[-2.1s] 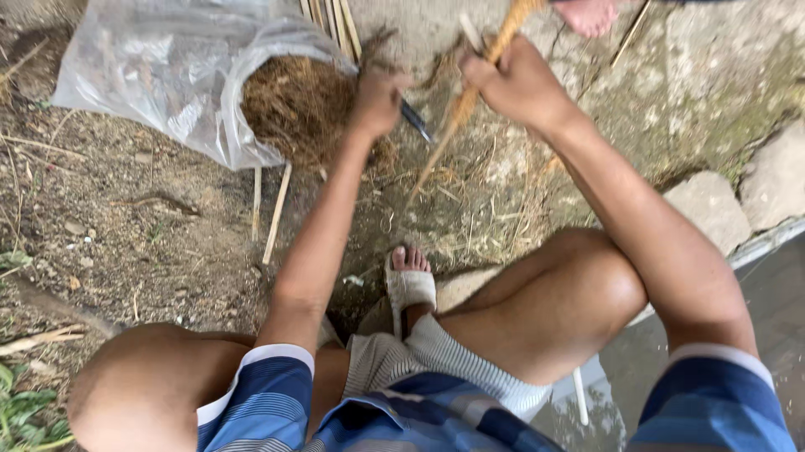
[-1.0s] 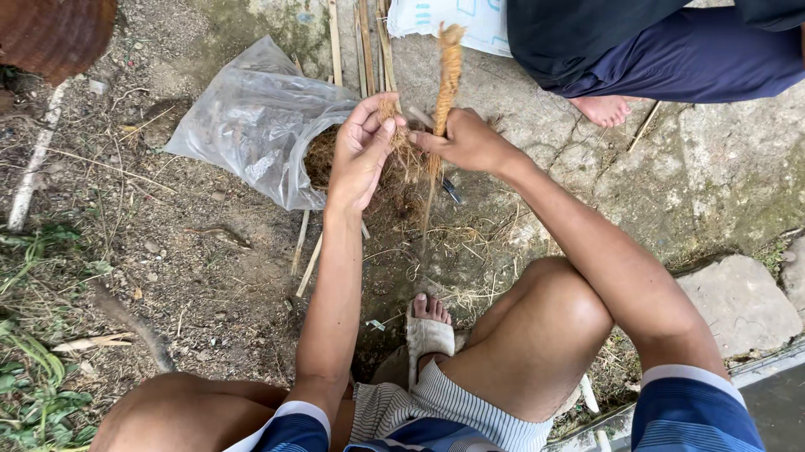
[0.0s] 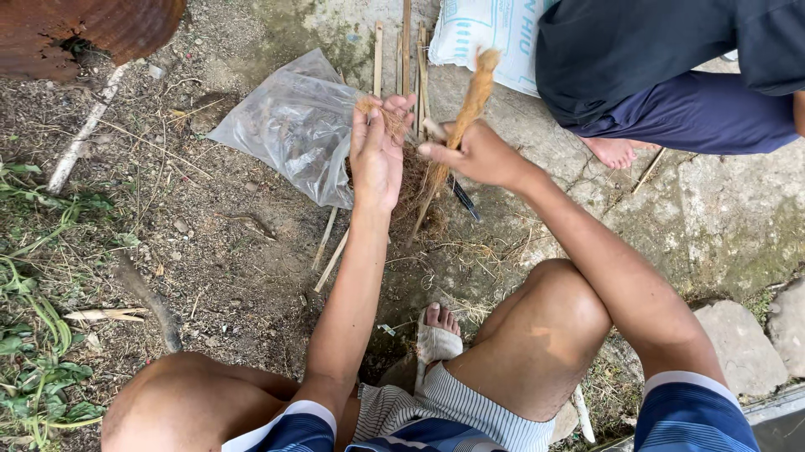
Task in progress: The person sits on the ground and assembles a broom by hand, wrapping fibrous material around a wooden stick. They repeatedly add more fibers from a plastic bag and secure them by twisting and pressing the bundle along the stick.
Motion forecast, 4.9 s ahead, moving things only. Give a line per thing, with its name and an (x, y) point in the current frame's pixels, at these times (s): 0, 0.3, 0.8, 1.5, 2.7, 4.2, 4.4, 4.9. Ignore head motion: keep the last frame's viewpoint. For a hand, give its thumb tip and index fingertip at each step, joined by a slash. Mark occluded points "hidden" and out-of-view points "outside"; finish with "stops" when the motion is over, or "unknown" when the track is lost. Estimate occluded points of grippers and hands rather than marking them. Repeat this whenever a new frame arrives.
long bamboo stick wrapped in brown fiber: (452, 143) (432, 145) (450, 143) (453, 131) (457, 128) (437, 134) (439, 134) (434, 140)
short bamboo spool with yellow thread: (435, 129) (413, 138) (435, 125) (478, 86) (508, 87) hidden hidden hidden
small tuft of brown fibers: (381, 114) (384, 124) (349, 122) hidden (435, 144) hidden hidden hidden
left hand: (374, 109)/(379, 102) (395, 123)/(401, 116) (348, 121)/(353, 114) (384, 112)/(394, 128) (450, 141)/(445, 130) (437, 136)/(438, 112) (435, 137)/(438, 126) (442, 141)/(443, 137)
right hand: (423, 153)/(452, 161) (415, 160)/(433, 170) (433, 143)/(449, 160) (460, 92)/(462, 122) (493, 79)/(498, 115) (447, 100)/(434, 135) (442, 107)/(438, 143) (438, 120)/(436, 136)

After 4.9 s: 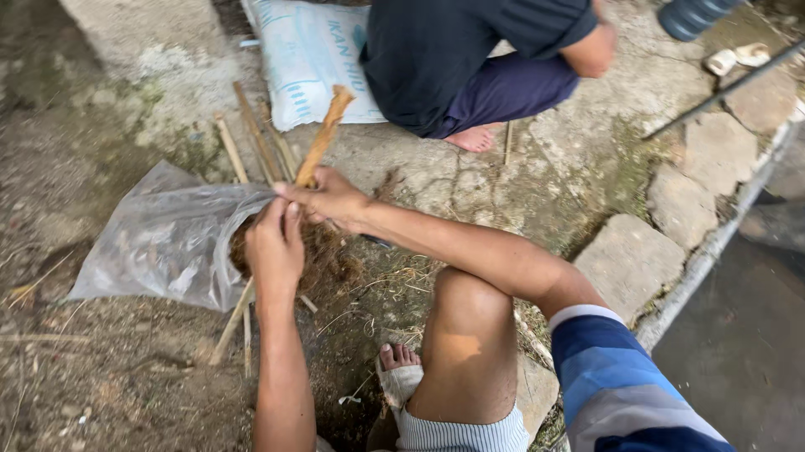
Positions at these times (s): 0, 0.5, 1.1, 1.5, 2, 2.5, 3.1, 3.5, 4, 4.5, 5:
long bamboo stick wrapped in brown fiber: (288, 207) (295, 202) (274, 196) (265, 200) (283, 192) (277, 194) (285, 201) (285, 198) (288, 195) stops
short bamboo spool with yellow thread: hidden (298, 151) (280, 156) (266, 159) (291, 167) (285, 172) (291, 170) (290, 162) (293, 161) stops
left hand: (294, 206)/(295, 201) (282, 206)/(276, 182) (274, 207)/(290, 224) (259, 211)/(277, 231) (287, 203)/(305, 208) (280, 204)/(282, 201) (270, 203)/(267, 210) (272, 203)/(268, 185) (286, 197)/(278, 196) (285, 199)/(292, 200) (287, 200)/(298, 202)
right hand: (280, 190)/(290, 201) (282, 182)/(293, 191) (275, 177)/(282, 180) (267, 173)/(259, 179) (276, 181)/(262, 170) (269, 186)/(265, 190) (274, 180)/(271, 187) (275, 172)/(271, 180) (278, 170)/(276, 178) stops

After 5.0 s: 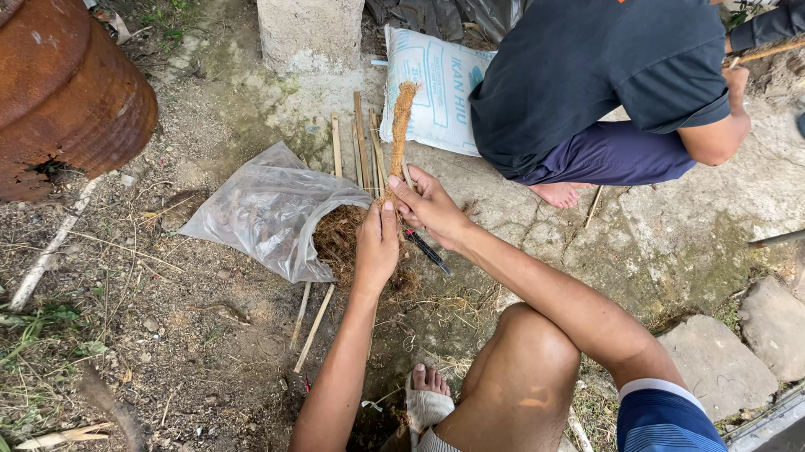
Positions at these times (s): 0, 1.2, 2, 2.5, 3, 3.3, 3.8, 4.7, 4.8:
long bamboo stick wrapped in brown fiber: (391, 198) (393, 196) (389, 192) (390, 193) (389, 195) (387, 195) (389, 193) (372, 167) (370, 174)
short bamboo spool with yellow thread: (407, 177) (408, 176) (410, 177) (414, 178) (412, 180) (407, 181) (408, 180) (382, 184) (381, 193)
left hand: (388, 205)/(393, 209) (389, 206)/(387, 199) (390, 203)/(389, 202) (389, 205)/(381, 194) (385, 202)/(376, 201) (385, 198)/(375, 202) (376, 199)/(367, 186) (370, 168)/(371, 180) (368, 184)/(372, 182)
right hand: (392, 182)/(386, 187) (392, 182)/(390, 188) (389, 182)/(390, 182) (392, 181)/(398, 186) (389, 185)/(396, 188) (387, 185)/(392, 188) (387, 185)/(391, 187) (380, 187)/(393, 171) (382, 192)/(394, 172)

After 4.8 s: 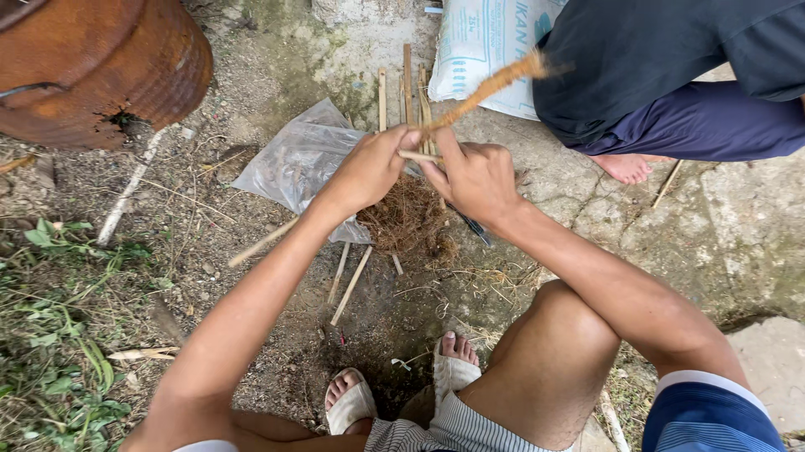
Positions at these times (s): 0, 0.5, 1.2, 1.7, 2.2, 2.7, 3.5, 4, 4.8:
long bamboo stick wrapped in brown fiber: (411, 136) (375, 220) (374, 263) (367, 189) (365, 217) (374, 271) (388, 236) (358, 178) (379, 245)
short bamboo spool with yellow thread: (421, 157) (383, 241) (412, 208) (408, 184) (362, 229) (387, 234) (398, 200) (394, 171) (393, 228)
left hand: (410, 146)/(414, 145) (402, 221)/(415, 210) (412, 278)/(400, 267) (372, 189)/(370, 200) (377, 221)/(386, 224) (396, 266)/(385, 286) (397, 232)/(381, 239) (358, 181)/(365, 193) (395, 259)/(381, 265)
right hand: (423, 157)/(438, 135) (393, 209)/(383, 203) (417, 217)/(398, 205) (394, 204)/(393, 213) (373, 211)/(368, 202) (400, 238)/(374, 226) (392, 236)/(382, 223) (389, 188)/(398, 186) (407, 229)/(395, 213)

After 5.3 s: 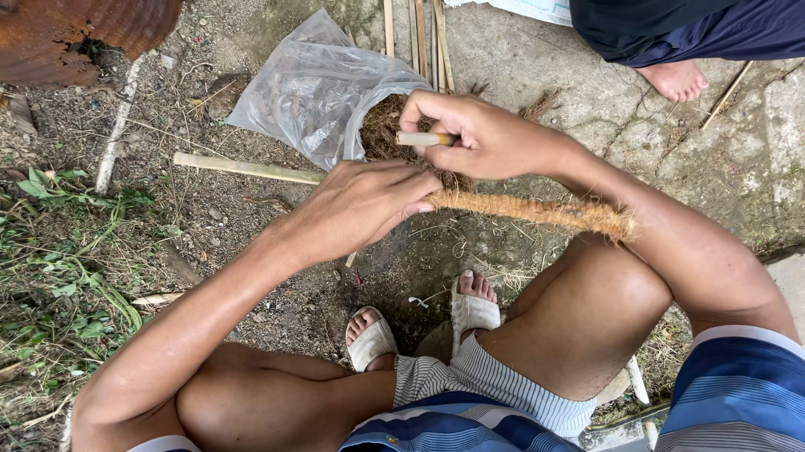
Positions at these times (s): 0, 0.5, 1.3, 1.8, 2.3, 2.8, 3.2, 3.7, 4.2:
long bamboo stick wrapped in brown fiber: (402, 193) (380, 125) (375, 166) (375, 173) (396, 124) (368, 94) (378, 165) (388, 183) (409, 134)
short bamboo spool with yellow thread: (426, 139) (417, 117) (396, 165) (415, 141) (429, 69) (382, 146) (397, 152) (417, 146) (422, 80)
left hand: (425, 209)/(425, 192) (385, 138)/(378, 142) (399, 174)/(394, 179) (412, 192)/(410, 185) (401, 137)/(410, 137) (373, 99)/(384, 110) (407, 177)/(407, 170) (420, 202)/(423, 190) (410, 148)/(417, 151)
right hand: (428, 151)/(413, 140) (401, 136)/(412, 148) (411, 146)/(421, 148) (421, 155)/(417, 137) (414, 114)/(408, 103) (402, 134)/(396, 124) (401, 143)/(408, 135) (420, 159)/(416, 146) (416, 113)/(412, 105)

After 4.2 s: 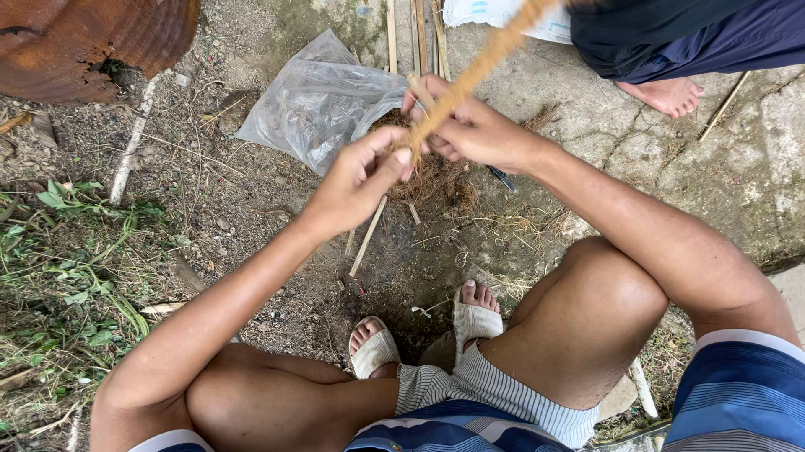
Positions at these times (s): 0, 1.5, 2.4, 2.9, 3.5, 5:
long bamboo stick wrapped in brown fiber: (409, 146) (385, 127) (402, 117) (440, 126) (569, 153) hidden
short bamboo spool with yellow thread: (421, 95) (420, 83) (415, 74) (458, 76) (547, 129) hidden
clear plastic bag of brown fibers: (324, 105) (324, 105) (324, 105) (324, 105) (330, 122) (354, 123)
left hand: (410, 158)/(417, 162) (390, 132)/(386, 128) (389, 129)/(382, 119) (386, 137)/(366, 96) (363, 195)/(381, 182) (382, 178)/(391, 160)
right hand: (416, 126)/(412, 119) (409, 102)/(395, 99) (410, 87)/(399, 105) (455, 103)/(441, 99) (532, 146)/(531, 144) unknown

